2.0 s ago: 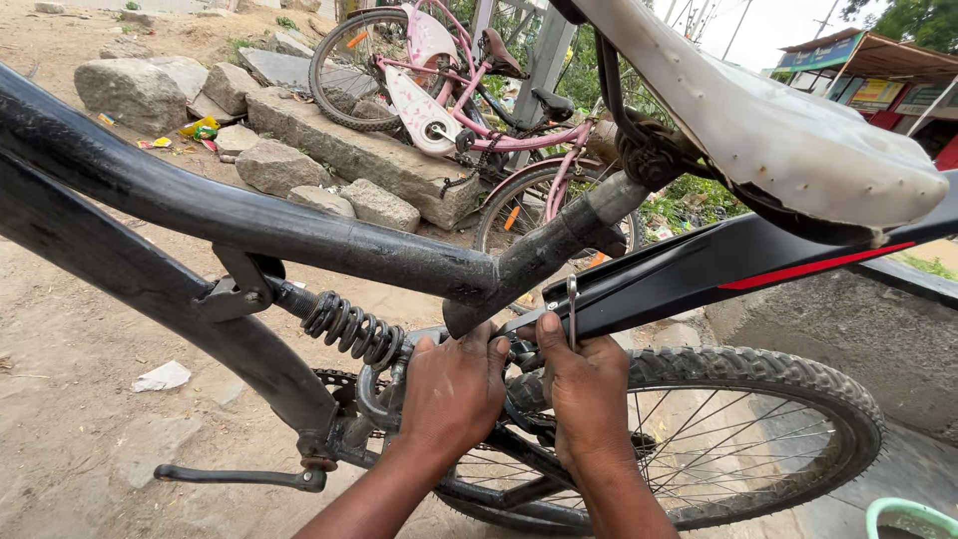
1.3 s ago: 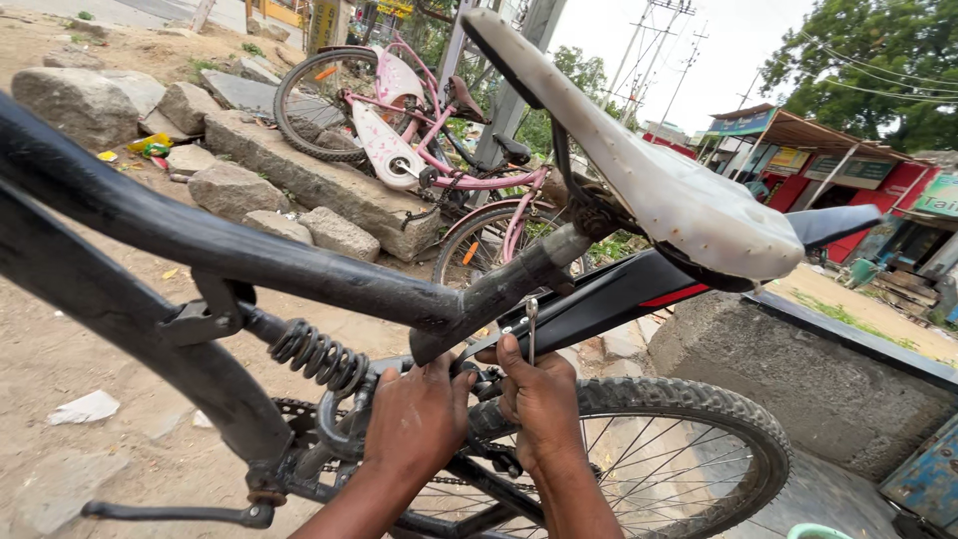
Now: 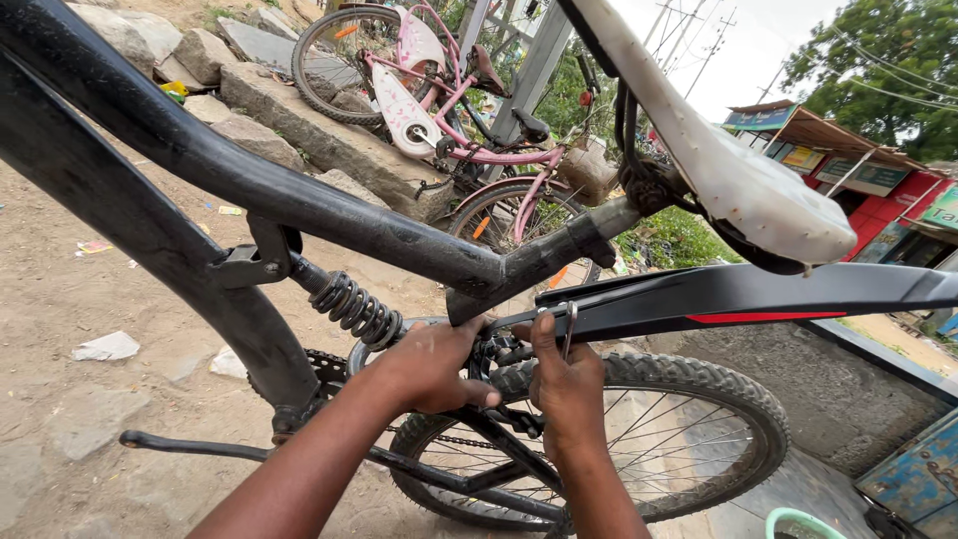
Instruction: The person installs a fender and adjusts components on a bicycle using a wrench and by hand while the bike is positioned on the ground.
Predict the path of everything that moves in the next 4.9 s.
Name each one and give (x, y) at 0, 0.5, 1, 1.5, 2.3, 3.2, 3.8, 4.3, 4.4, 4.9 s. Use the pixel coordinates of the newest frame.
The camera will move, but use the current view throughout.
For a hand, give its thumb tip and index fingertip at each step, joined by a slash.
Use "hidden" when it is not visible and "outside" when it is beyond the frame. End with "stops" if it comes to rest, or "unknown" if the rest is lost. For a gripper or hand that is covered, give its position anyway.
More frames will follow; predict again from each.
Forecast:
silver wrench: (569, 329) (578, 300) (556, 332) (583, 417) (564, 411) (574, 420) (588, 416) (577, 411) (576, 413) (558, 422)
black fender with red stripe: (763, 296) (701, 258) (759, 304) (744, 292) stops
black brake caliper: (494, 356) (497, 354) (493, 352) (499, 357) (513, 355) hidden hidden hidden hidden (473, 366)
left hand: (492, 413)/(475, 317) (506, 405)/(470, 321) (499, 408)/(471, 313) (501, 408)/(476, 312) (490, 438)/(473, 341) (580, 433)/(542, 372) (584, 419)/(556, 377) (581, 412)/(554, 356) (582, 425)/(558, 348) (455, 434)/(453, 366)
right hand: (548, 318)/(522, 338) (547, 295)/(536, 324) (532, 334)/(523, 344) (543, 416)/(553, 436) (539, 415)/(570, 387) (542, 422)/(571, 394) (566, 422)/(564, 386) (549, 414)/(552, 386) (547, 412)/(548, 385) (537, 405)/(543, 381)

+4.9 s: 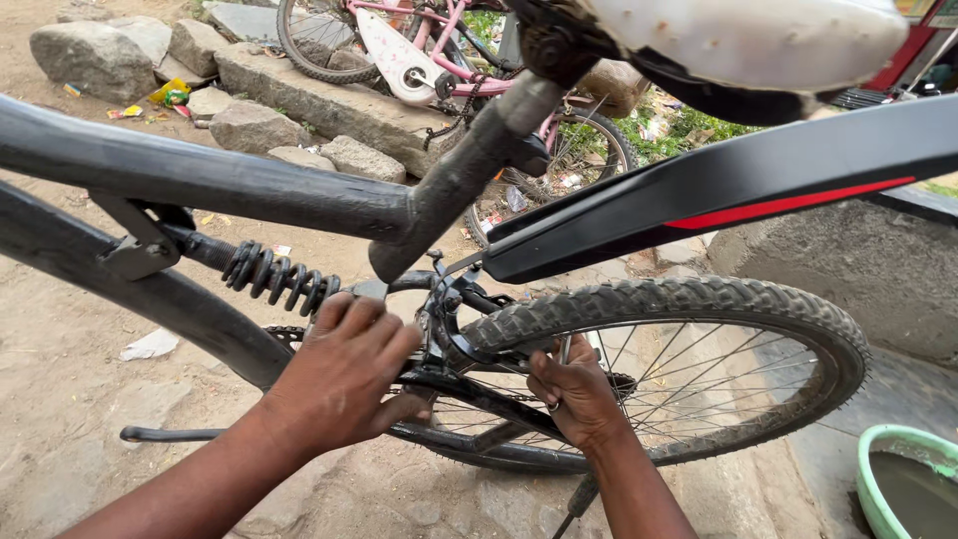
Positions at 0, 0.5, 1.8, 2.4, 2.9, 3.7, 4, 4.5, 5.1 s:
silver wrench: (561, 371) (559, 366) (555, 385) (558, 386) (562, 391) (690, 380) (757, 377) (755, 396) (759, 372)
left hand: (429, 401)/(417, 327) (414, 389)/(408, 345) (398, 376)/(404, 353) (465, 409)/(436, 352) (510, 399)/(503, 309) (508, 391)/(525, 305) (510, 394)/(524, 300) (509, 394)/(526, 322) (506, 394)/(521, 321)
right hand: (532, 355)/(543, 327) (535, 365)/(542, 333) (529, 358)/(530, 305) (533, 356)/(534, 320) (538, 359)/(530, 332) (633, 381)/(658, 369) (714, 359)/(771, 351) (723, 354)/(757, 338) (698, 361)/(738, 336)

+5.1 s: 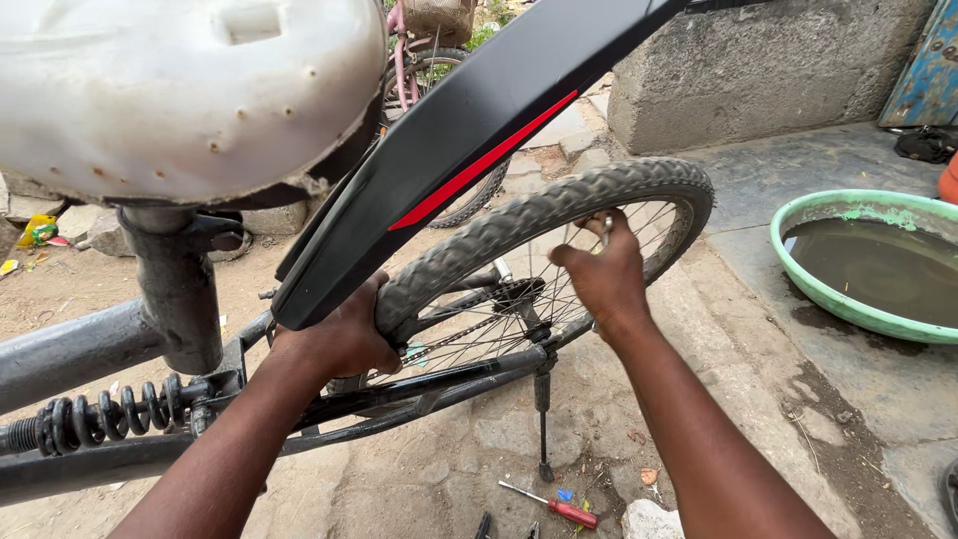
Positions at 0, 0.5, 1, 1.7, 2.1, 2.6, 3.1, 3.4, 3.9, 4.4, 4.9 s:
silver wrench: (606, 237) (608, 245) (611, 252) (541, 271) (525, 248) (511, 324) (460, 417) (459, 423) (463, 420) (450, 437) (440, 454)
left hand: (396, 375)/(387, 300) (402, 375)/(387, 277) (406, 367)/(390, 269) (402, 371)/(387, 282) (394, 371)/(379, 294) (394, 387)/(365, 283) (403, 384)/(367, 280) (417, 378)/(376, 260) (400, 392)/(362, 269) (370, 385)/(316, 313) (291, 391)/(283, 404)
right hand: (552, 254)/(581, 213) (482, 319)/(491, 260) (573, 245)/(605, 213) (521, 300)/(535, 248) (514, 304)/(532, 234) (499, 339)/(517, 300) (457, 437)/(470, 420) (454, 445)/(471, 427) (461, 438)/(476, 426) (454, 449)/(486, 442) (441, 470)/(471, 460)

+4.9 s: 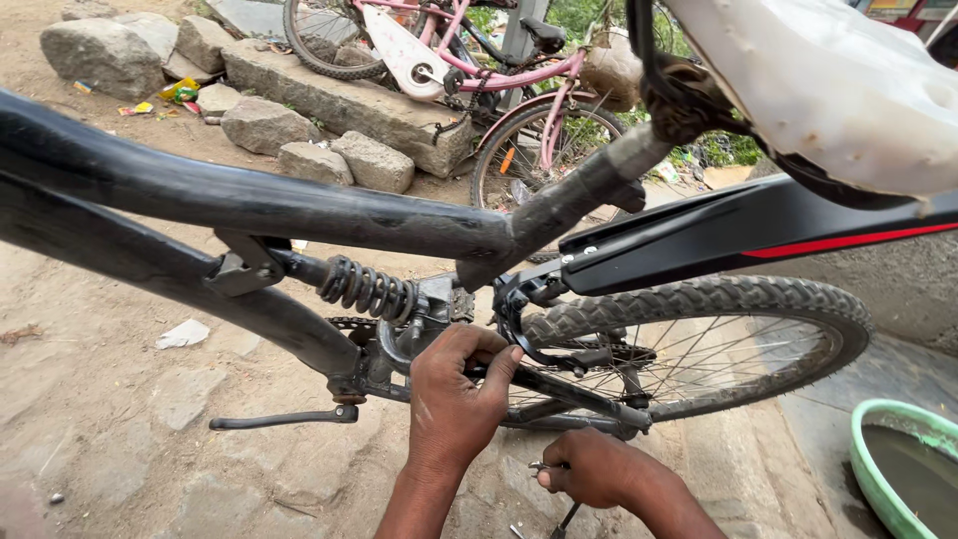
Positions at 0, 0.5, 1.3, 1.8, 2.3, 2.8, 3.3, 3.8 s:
silver wrench: (545, 466) (531, 493) (536, 444) (529, 436) (449, 343) hidden hidden hidden
left hand: (515, 348)/(503, 355) (505, 353)/(495, 356) (505, 413)/(499, 405) (522, 432)/(532, 441) (432, 343)/(428, 359) (451, 305)/(455, 302) (458, 296)/(455, 275) (469, 333)/(457, 328)
right hand: (543, 481)/(570, 487) (530, 507)/(564, 518) (547, 419)/(544, 423) (515, 386)/(515, 402) (539, 376)/(552, 346) (537, 361)/(543, 337) stops

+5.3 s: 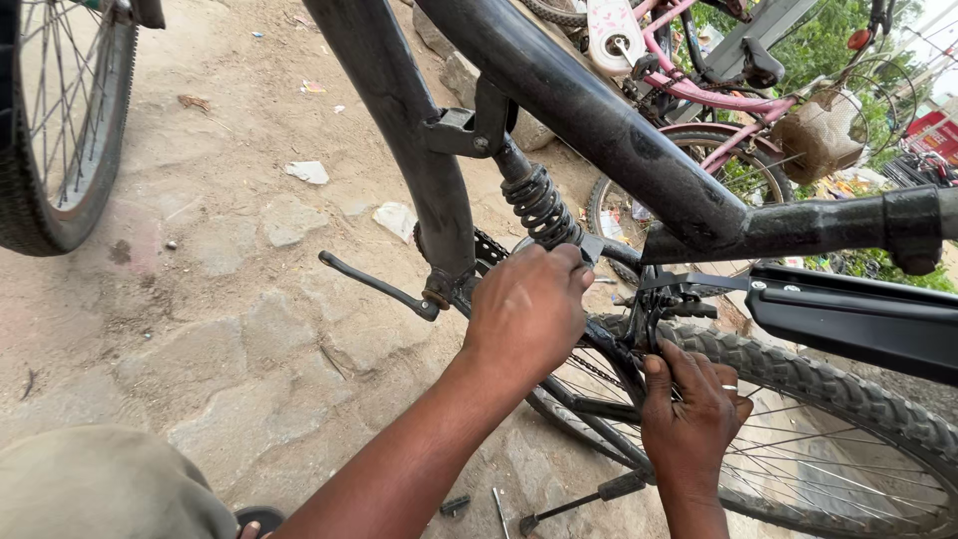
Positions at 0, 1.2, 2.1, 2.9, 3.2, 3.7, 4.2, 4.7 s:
silver wrench: (597, 279) hidden hidden (579, 278) (574, 301) (511, 286) (475, 285) (459, 295)
black brake caliper: (647, 317) (645, 315) (644, 317) (633, 316) (626, 315) (632, 292) (628, 297) (620, 310)
left hand: (577, 275)/(564, 283) (587, 298)/(589, 296) (574, 327)/(572, 320) (555, 254)/(559, 242) (550, 280)/(550, 271) (492, 271)/(488, 257) (464, 273)/(454, 262) (451, 286)/(440, 270)
right hand: (647, 360)/(658, 346) (645, 355)/(652, 346) (648, 364)/(661, 346) (691, 377)/(684, 387) (689, 376)/(680, 380) (688, 359)/(671, 370) (690, 375)/(684, 366) (670, 395)/(679, 375)

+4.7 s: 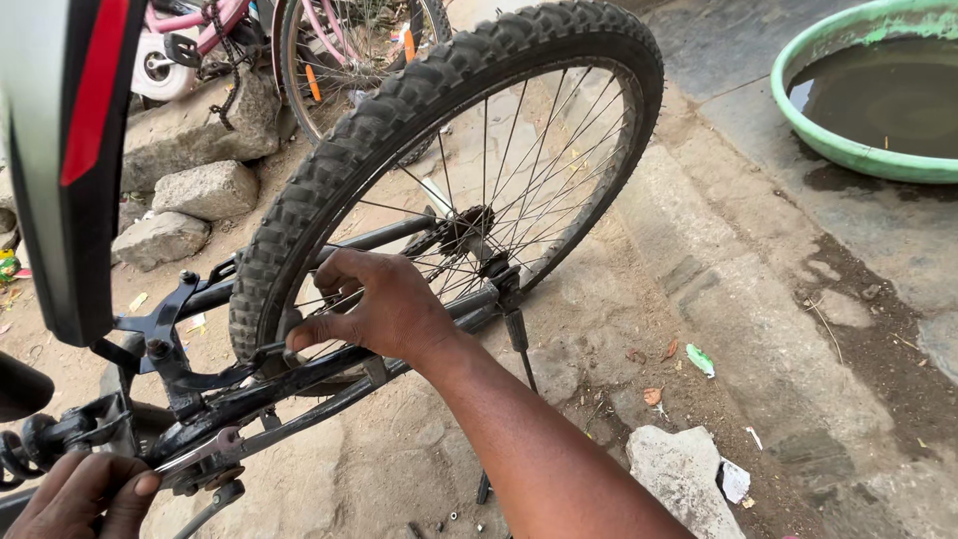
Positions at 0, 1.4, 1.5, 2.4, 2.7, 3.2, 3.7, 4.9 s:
silver wrench: (187, 460) (198, 461) (197, 460) (180, 490) (196, 494) (206, 473) (220, 465) (256, 467)
black bicycle's rear wheel with knobby tire: (467, 225) (467, 225) (467, 225) (434, 222) (439, 220) (447, 216) stops
black brake caliper: (177, 359) (187, 349) (186, 351) (169, 341) (169, 341) (169, 332) (167, 333) (151, 350)
left hand: (161, 475)/(137, 482) (176, 472)/(154, 489) (175, 472)/(153, 487) (166, 478)/(147, 482) (167, 495)/(166, 485) (186, 473)/(181, 462) (199, 462)/(193, 459) (232, 470)/(217, 469)
right hand: (293, 345)/(325, 287) (298, 329)/(328, 298) (297, 329)/(327, 297) (403, 166)/(431, 153) (375, 187)/(401, 177) (277, 322)/(312, 316) (262, 290)/(299, 281) (264, 300)/(274, 273)

